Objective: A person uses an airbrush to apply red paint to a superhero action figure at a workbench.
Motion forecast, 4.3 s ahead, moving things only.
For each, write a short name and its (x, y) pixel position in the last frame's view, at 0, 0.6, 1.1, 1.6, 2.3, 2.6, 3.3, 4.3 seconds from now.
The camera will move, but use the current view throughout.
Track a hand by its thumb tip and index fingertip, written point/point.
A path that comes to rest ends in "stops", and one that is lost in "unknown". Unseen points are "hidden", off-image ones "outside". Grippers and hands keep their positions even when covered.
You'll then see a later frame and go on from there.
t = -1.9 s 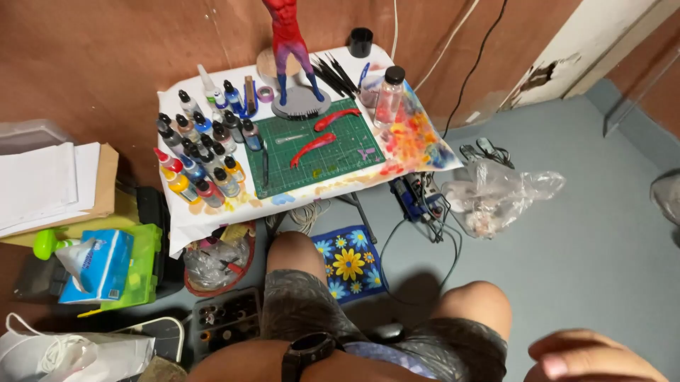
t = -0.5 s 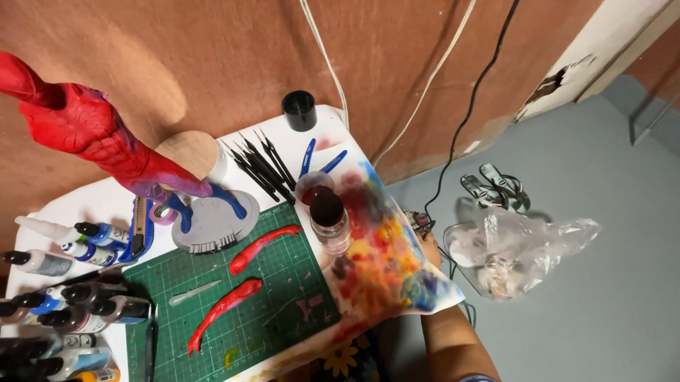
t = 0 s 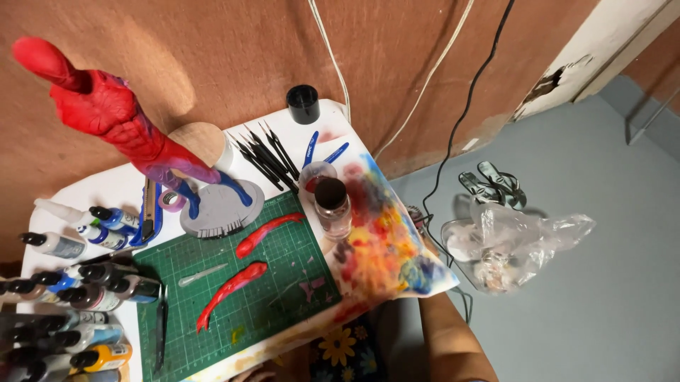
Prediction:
airbrush with red paint cup: hidden (419, 204) (412, 243) (443, 254) (531, 303) outside outside outside
right hand: (396, 231)/(399, 219) (406, 223)/(404, 214) (412, 252)/(410, 245) (438, 255)/(441, 256) (529, 300)/(535, 294) outside/(579, 370) outside outside

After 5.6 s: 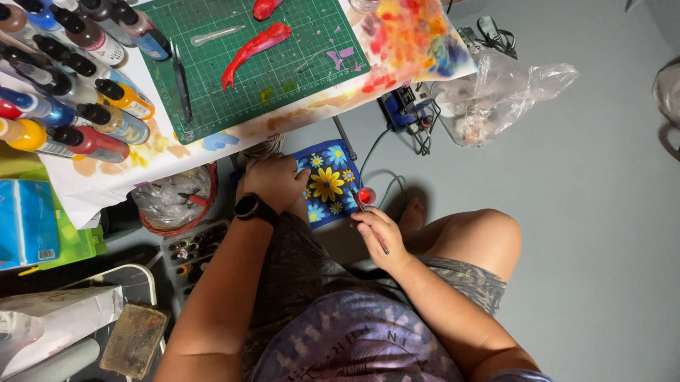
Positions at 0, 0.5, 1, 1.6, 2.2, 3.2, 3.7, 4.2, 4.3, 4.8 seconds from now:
airbrush with red paint cup: (369, 220) (389, 196) (396, 201) (399, 202) (409, 202) (512, 230) (498, 225) (485, 226) stops
red action figure arm: (253, 49) (253, 49) (253, 49) (253, 49) (253, 45) (362, 143) (373, 142) (381, 134) (376, 129) (367, 128)
left hand: (305, 168)/(291, 174) (326, 293)/(353, 268) outside (385, 234)/(409, 194) (234, 68)/(220, 70) (349, 161)/(339, 149) (361, 168)/(354, 158) (367, 172)/(365, 154) (366, 171)/(368, 157) (375, 174)/(373, 172)
right hand: (360, 223)/(352, 217) (385, 210)/(377, 202) (388, 203)/(380, 197) (389, 203)/(383, 194) (399, 199)/(404, 193) (496, 225)/(517, 208) (488, 221)/(506, 205) (476, 222)/(492, 208) stops

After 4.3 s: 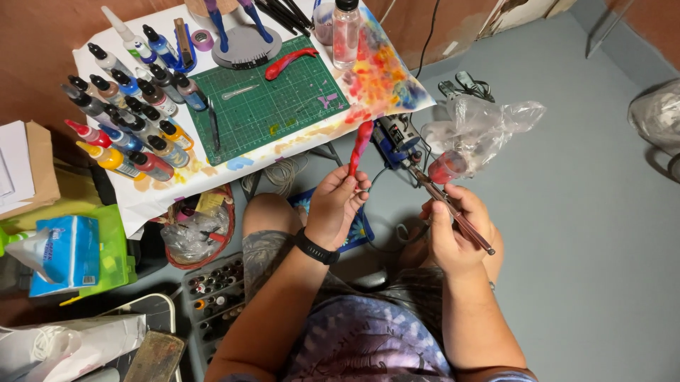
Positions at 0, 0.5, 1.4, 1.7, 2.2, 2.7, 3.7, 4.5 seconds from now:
red action figure arm: (360, 145) (354, 146) (399, 138) (400, 138) (400, 140) (399, 141) (398, 141) (394, 139)
left hand: (354, 177)/(356, 167) (361, 178)/(361, 179) (388, 170)/(380, 164) stops

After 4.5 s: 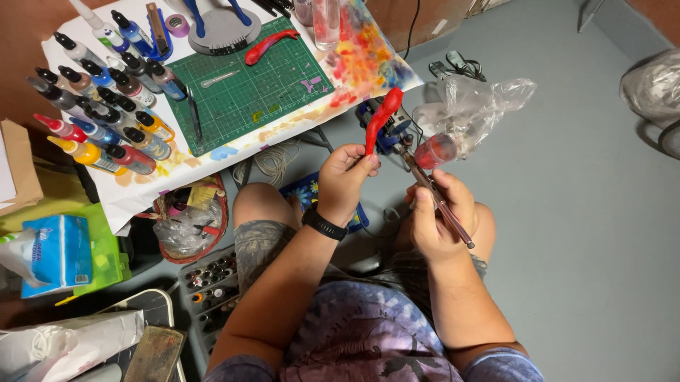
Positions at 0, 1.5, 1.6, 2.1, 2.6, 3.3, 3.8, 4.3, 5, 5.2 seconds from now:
airbrush with red paint cup: (433, 194) (440, 183) (441, 183) (441, 187) (439, 186) (439, 186) (430, 192) (427, 193) (408, 175) (403, 178)
red action figure arm: (379, 120) (380, 128) (380, 127) (376, 130) (375, 130) (370, 126) (352, 114) (341, 113) (346, 148) (346, 150)
left hand: (375, 156)/(368, 153) (373, 163)/(371, 160) (372, 163)/(370, 160) (368, 161)/(360, 156) (368, 161)/(359, 156) (366, 159)/(359, 156) (359, 152)/(355, 149) (355, 150)/(354, 147) (380, 166)/(375, 165) (383, 167)/(378, 164)
right hand: (422, 188)/(437, 175) (429, 176)/(441, 167) (431, 177)/(443, 168) (429, 181)/(442, 171) (427, 180)/(440, 172) (428, 178)/(442, 167) (419, 184)/(430, 171) (412, 180)/(413, 169) (379, 174)/(387, 157) (377, 176)/(384, 160)

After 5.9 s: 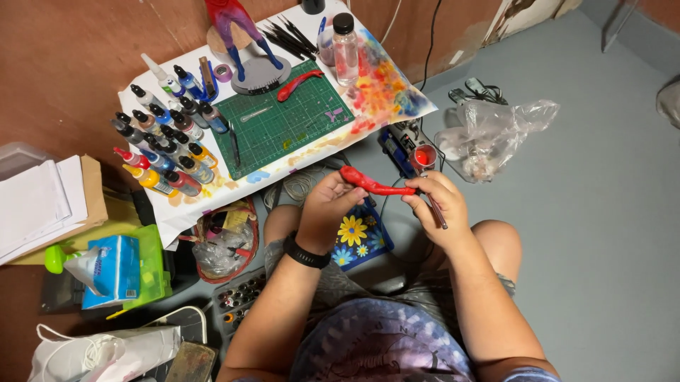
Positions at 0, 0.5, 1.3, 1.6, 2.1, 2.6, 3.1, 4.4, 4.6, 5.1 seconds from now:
airbrush with red paint cup: (429, 193) (434, 191) (445, 214) (439, 215) (442, 215) (445, 216) (437, 217) (433, 216) (442, 217) (421, 221)
red action figure arm: (374, 187) (370, 184) (363, 167) (368, 166) (367, 165) (370, 166) (368, 166) (368, 167) (351, 158) (269, 113)
left hand: (364, 189)/(360, 177) (364, 190)/(358, 174) (352, 169)/(349, 166) (358, 170)/(352, 164) (360, 172)/(351, 161) (361, 173)/(352, 160) (360, 173)/(352, 162) (358, 173)/(352, 166) (340, 161)/(335, 158) (261, 113)/(263, 103)
right hand: (404, 193)/(408, 183) (406, 192)/(411, 178) (427, 208)/(439, 192) (424, 210)/(433, 196) (428, 210)/(439, 197) (431, 209)/(442, 197) (423, 211)/(432, 199) (420, 211)/(430, 201) (427, 211)/(439, 197) (413, 220)/(419, 203)

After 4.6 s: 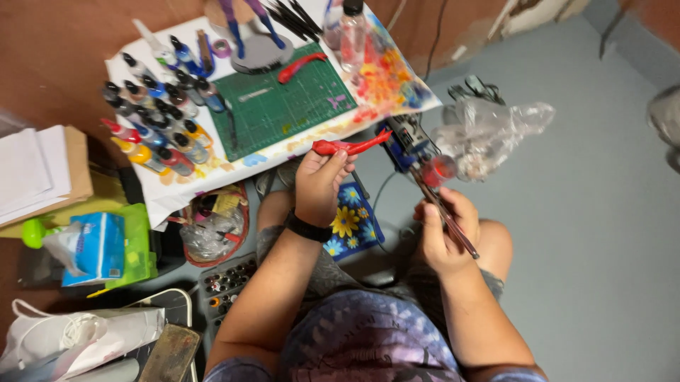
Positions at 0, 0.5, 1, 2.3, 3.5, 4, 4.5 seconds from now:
airbrush with red paint cup: (443, 212) (419, 216) (416, 216) (409, 215) (407, 216) (408, 217) (414, 217)
red action figure arm: (353, 147) (249, 104) (247, 100) outside (248, 62) (265, 103) (244, 118)
left hand: (343, 150)/(337, 146) (264, 93)/(266, 83) (261, 88)/(259, 79) outside (252, 67)/(248, 75) (251, 103)/(251, 108) (284, 75)/(284, 81)
right hand: (428, 206)/(442, 192) (411, 215)/(418, 197) (406, 216)/(411, 199) (399, 217)/(404, 200) (399, 217)/(402, 202) (399, 217)/(401, 203) (406, 218)/(409, 202)

